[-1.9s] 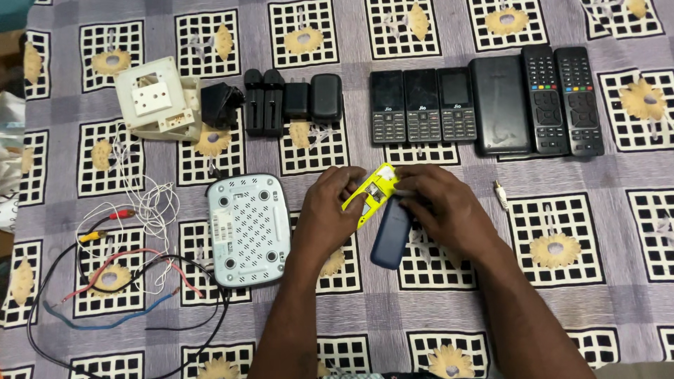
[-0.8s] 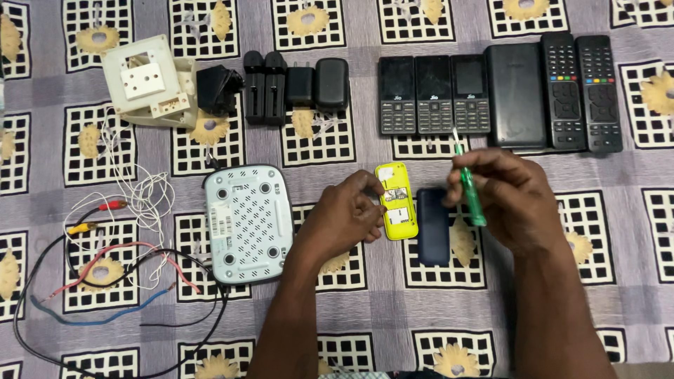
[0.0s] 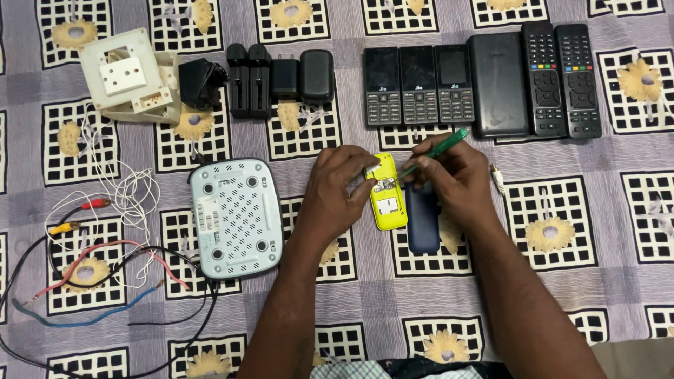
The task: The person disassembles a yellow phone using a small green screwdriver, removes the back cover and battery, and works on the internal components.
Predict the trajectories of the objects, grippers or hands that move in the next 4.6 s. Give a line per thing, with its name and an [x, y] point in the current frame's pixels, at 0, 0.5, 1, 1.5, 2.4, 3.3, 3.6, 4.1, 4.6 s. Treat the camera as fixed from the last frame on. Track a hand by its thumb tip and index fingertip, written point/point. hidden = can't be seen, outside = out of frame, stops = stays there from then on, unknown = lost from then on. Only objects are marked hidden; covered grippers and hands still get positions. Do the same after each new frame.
small green screwdriver: [435, 152] [429, 154] [428, 157] [434, 153] [429, 157] [425, 166] [427, 166] [424, 165] [423, 172]
left hand: [373, 183]/[375, 161] [372, 184]/[375, 162] [373, 184]/[376, 162] [374, 186]/[375, 162] [361, 177]/[374, 161] stops
right hand: [419, 157]/[416, 149] [413, 161]/[414, 155] [411, 164]/[412, 162] [420, 155]/[419, 156] [413, 162]/[413, 159] [407, 168]/[408, 170] [409, 170]/[411, 169] [406, 171]/[410, 168] [404, 172]/[407, 175]

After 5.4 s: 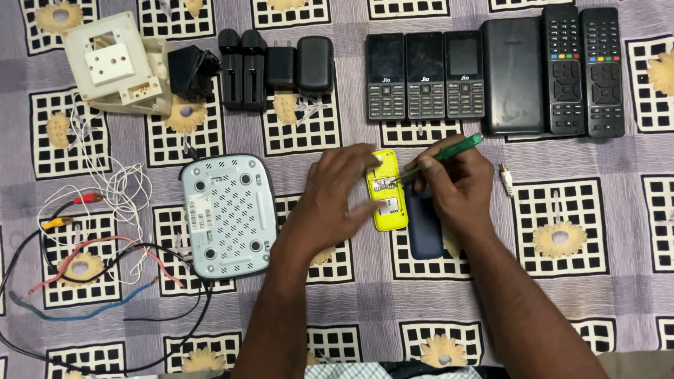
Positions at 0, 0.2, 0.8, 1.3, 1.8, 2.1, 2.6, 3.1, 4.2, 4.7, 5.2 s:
yellow phone: [386, 189] [386, 192] [387, 191] [391, 194] [395, 198] [394, 197] [391, 196] [390, 197] [390, 203] [390, 205] [389, 168]
small green screwdriver: [442, 156] [444, 154] [438, 160] [440, 158] [439, 159] [433, 164] [430, 173] [430, 170] [428, 174] [444, 165] [446, 151]
left hand: [383, 207]/[377, 163] [391, 241]/[385, 152] [373, 229]/[384, 188] [377, 233]/[380, 190] [379, 230]/[378, 192] [378, 222]/[378, 191] [371, 216]/[377, 184] [369, 212]/[378, 184] [375, 211]/[389, 171] [394, 238]/[386, 174] [389, 205]/[375, 168]
right hand: [423, 157]/[424, 157] [427, 153]/[428, 155] [418, 162]/[424, 157] [419, 162]/[425, 157] [415, 165]/[420, 162] [410, 170]/[416, 168] [404, 176]/[416, 175] [411, 173]/[414, 171] [409, 179]/[411, 177] [427, 169]/[427, 164] [429, 155]/[432, 146]

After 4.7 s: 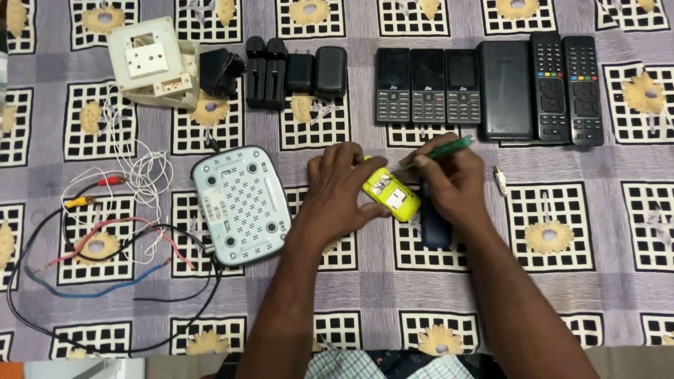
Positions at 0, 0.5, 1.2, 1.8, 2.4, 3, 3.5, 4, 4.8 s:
yellow phone: [385, 191] [386, 154] [384, 153] [388, 156] [384, 160] [383, 163] [380, 162] stops
small green screwdriver: [435, 154] [437, 141] [426, 136] [428, 133] [421, 136] [412, 140] [413, 132] [414, 139] [403, 140]
left hand: [389, 221]/[383, 162] [384, 188]/[373, 154] [383, 192]/[380, 162] [392, 196]/[385, 165] [383, 203]/[379, 167] [384, 203]/[380, 169] [381, 203]/[377, 167] [379, 208]/[375, 173] [377, 208]/[375, 173]
right hand: [420, 157]/[420, 153] [422, 144]/[425, 137] [415, 137]/[418, 132] [413, 136]/[418, 132] [409, 140]/[412, 135] [398, 144]/[406, 138] [401, 140]/[403, 137] [405, 143]/[405, 138] [393, 146]/[398, 142]

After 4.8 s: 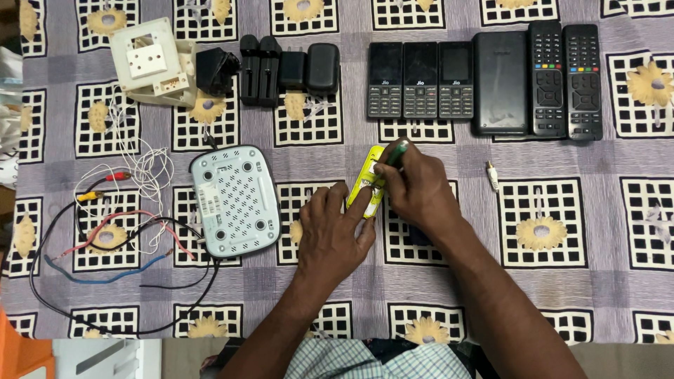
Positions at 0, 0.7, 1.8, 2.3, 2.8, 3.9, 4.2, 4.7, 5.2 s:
small green screwdriver: [393, 158] [406, 155] [398, 156] [404, 147] [399, 149] stops
right hand: [383, 165]/[388, 160] [394, 159]/[396, 155] [387, 161]/[391, 157] [391, 152]/[394, 149] [387, 156]/[391, 152] stops

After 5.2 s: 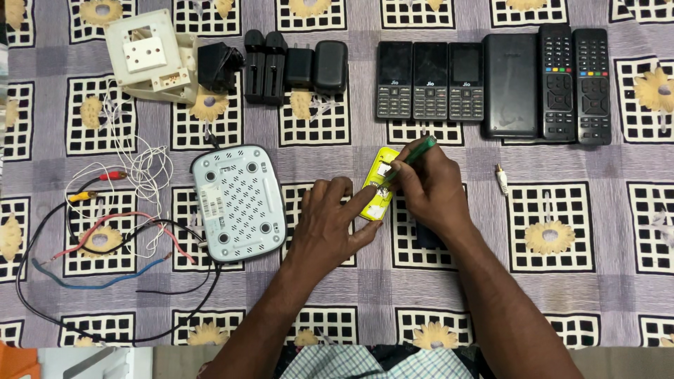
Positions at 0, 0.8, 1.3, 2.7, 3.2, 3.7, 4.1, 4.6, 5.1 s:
small green screwdriver: [412, 157] [398, 179] [417, 165] [420, 163] [416, 165] [406, 170] [403, 164] [424, 155] [415, 159]
right hand: [397, 164]/[402, 160] [382, 180]/[393, 180] [405, 167]/[408, 164] [406, 167]/[409, 163] [401, 167]/[407, 164] [394, 169]/[399, 167] [389, 167]/[396, 165] [412, 157]/[413, 155] [396, 165]/[403, 162]

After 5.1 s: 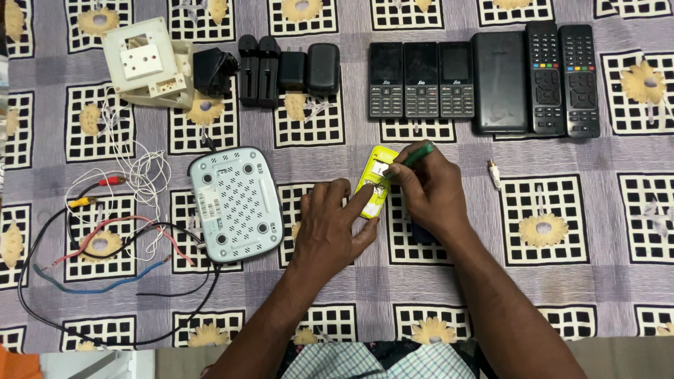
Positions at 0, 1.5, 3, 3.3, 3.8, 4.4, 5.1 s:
yellow phone: [375, 182] [376, 182] [376, 181] [379, 182] [371, 167] [367, 159] [367, 159]
small green screwdriver: [411, 159] [409, 164] [407, 168] [438, 154] [444, 142] [432, 143] [433, 144]
left hand: [375, 223]/[369, 187] [375, 223]/[370, 186] [374, 222]/[370, 186] [377, 226]/[364, 180] [330, 186]/[336, 146] [193, 199]/[188, 182] [152, 233]/[136, 214]
right hand: [393, 165]/[400, 163] [393, 167]/[400, 163] [396, 172]/[400, 171] [423, 155]/[425, 152] [430, 144]/[430, 139] [418, 147]/[412, 138] [419, 146]/[415, 139]

